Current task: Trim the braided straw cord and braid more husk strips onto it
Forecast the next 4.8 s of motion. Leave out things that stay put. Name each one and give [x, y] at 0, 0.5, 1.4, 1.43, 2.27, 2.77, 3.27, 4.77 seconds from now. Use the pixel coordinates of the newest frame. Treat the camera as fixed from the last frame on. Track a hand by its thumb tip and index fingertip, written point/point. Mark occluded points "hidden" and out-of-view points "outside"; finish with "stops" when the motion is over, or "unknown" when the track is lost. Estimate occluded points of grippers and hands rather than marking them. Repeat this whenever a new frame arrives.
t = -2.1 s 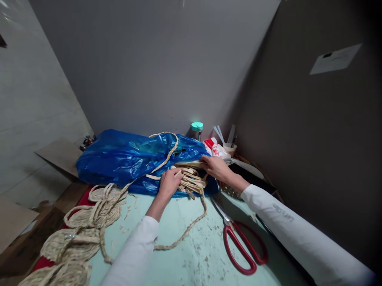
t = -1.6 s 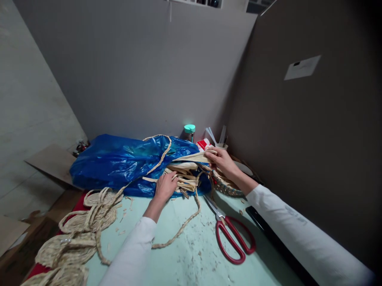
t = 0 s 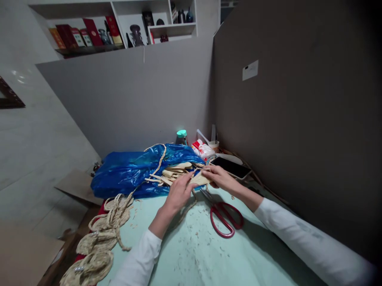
pale dried corn husk strip: [199, 180] [167, 170] [166, 165] [168, 164] [169, 165] [184, 175] hidden hidden
wide tapered dried corn husk: hidden [180, 166] [186, 164] [187, 164] [198, 168] [218, 171] [216, 178] [215, 198]
left hand: [192, 181]/[194, 176] [169, 172]/[171, 179] [175, 169]/[172, 170] [177, 169]/[174, 169] [174, 171]/[173, 169] [176, 175]/[185, 172] unknown
right hand: [201, 170]/[202, 177] [188, 166]/[186, 165] [195, 160]/[195, 165] [195, 160]/[195, 165] [208, 171]/[204, 169] [230, 175]/[223, 171] [228, 176]/[224, 180] [225, 185]/[220, 193]

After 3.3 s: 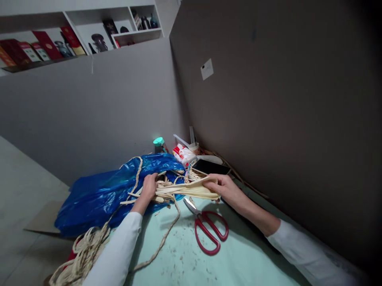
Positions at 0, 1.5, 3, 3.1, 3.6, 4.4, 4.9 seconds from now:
wide tapered dried corn husk: [192, 189] [191, 214] [192, 217] [189, 232] [203, 282] [212, 225] [208, 279]
right hand: [203, 185]/[201, 188] [199, 197]/[197, 205] [197, 208]/[189, 198] [195, 217]/[190, 214] [193, 230]/[190, 232] [210, 191]/[213, 198] [194, 219]/[203, 227]

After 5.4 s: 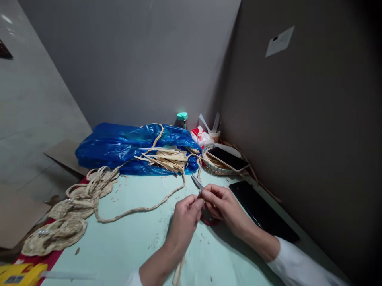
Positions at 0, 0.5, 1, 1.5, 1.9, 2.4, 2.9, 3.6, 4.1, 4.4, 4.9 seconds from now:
wide tapered dried corn husk: [188, 234] [190, 226] [192, 218] [195, 210] [205, 208] [211, 202] [212, 195] [211, 187] [210, 190] [208, 190] [209, 194]
left hand: [205, 198]/[200, 211] [206, 202]/[211, 212] [205, 205]/[208, 214] [203, 191]/[206, 186] [211, 188]/[208, 181] [212, 178]/[207, 177] [209, 179]/[207, 179] [216, 190]/[211, 184] [213, 191]/[208, 185] [212, 193]/[209, 185] [211, 200]/[216, 186]
right hand: [202, 191]/[206, 203] [201, 193]/[207, 207] [202, 193]/[210, 206] [203, 199]/[201, 188] [208, 192]/[211, 191] [211, 190]/[210, 190] [213, 185]/[210, 181] [211, 186]/[210, 179] [210, 189]/[208, 182] [207, 191]/[205, 182] [206, 195]/[202, 185]

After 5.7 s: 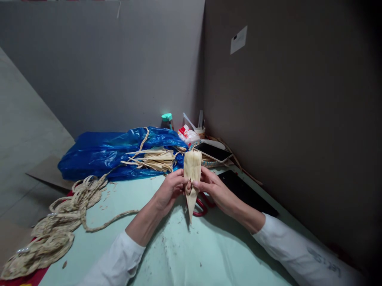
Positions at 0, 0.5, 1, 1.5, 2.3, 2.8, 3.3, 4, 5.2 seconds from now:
wide tapered dried corn husk: [192, 183] [196, 176] [186, 178] [192, 195] [204, 199] [188, 189] [191, 187] [190, 189] [192, 192]
left hand: [192, 180]/[196, 176] [194, 176]/[193, 173] [184, 165]/[179, 172] [193, 174]/[190, 179] [200, 177]/[198, 179] [189, 170]/[183, 174] [196, 179]/[192, 177] [196, 182]/[194, 180] [198, 190]/[199, 184]
right hand: [192, 184]/[189, 173] [194, 175]/[194, 177] [186, 188]/[185, 186] [189, 181]/[187, 180] [197, 172]/[197, 172] [193, 182]/[188, 178] [192, 179]/[191, 178] [191, 183]/[191, 179] [192, 188]/[188, 178]

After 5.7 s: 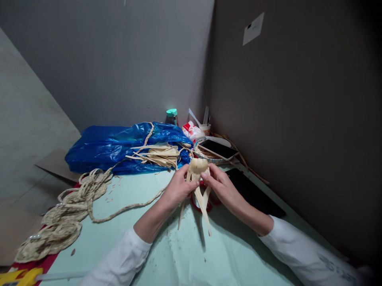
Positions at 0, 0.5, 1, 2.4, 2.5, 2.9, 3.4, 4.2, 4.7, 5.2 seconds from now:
wide tapered dried corn husk: [199, 186] [196, 187] [193, 182] [170, 162] [165, 158] [164, 162] [169, 158] [163, 163] [160, 156] [162, 154]
left hand: [203, 183]/[202, 173] [200, 169]/[194, 174] [194, 164]/[185, 171] [168, 147]/[168, 151] [167, 147]/[168, 149] [165, 155]/[166, 152] [166, 150]/[171, 155] [168, 146]/[170, 147] [168, 146]/[164, 144] [169, 148]/[165, 147]
right hand: [201, 174]/[200, 174] [196, 182]/[195, 182] [195, 187]/[196, 187] [175, 151]/[169, 148] [165, 154]/[165, 152] [168, 152]/[172, 158] [173, 156]/[174, 160] [165, 149]/[164, 149] [164, 153]/[163, 159] [163, 152]/[167, 155]

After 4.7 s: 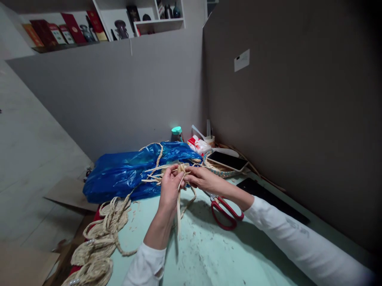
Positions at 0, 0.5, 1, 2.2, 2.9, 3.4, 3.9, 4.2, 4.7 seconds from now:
left hand: [187, 171]/[181, 167] [188, 172]/[182, 170] [185, 172]/[181, 171] [185, 173]/[183, 168] [187, 172]/[187, 167] [184, 170]/[188, 176] [182, 172]/[182, 180] [181, 170]/[180, 178] [188, 170]/[186, 173]
right hand: [184, 177]/[183, 182] [184, 177]/[187, 178] [184, 175]/[189, 180] [185, 172]/[182, 180] [184, 177]/[184, 181] [187, 177]/[183, 182] [189, 187]/[180, 185] [178, 190]/[179, 189] [181, 176]/[179, 179]

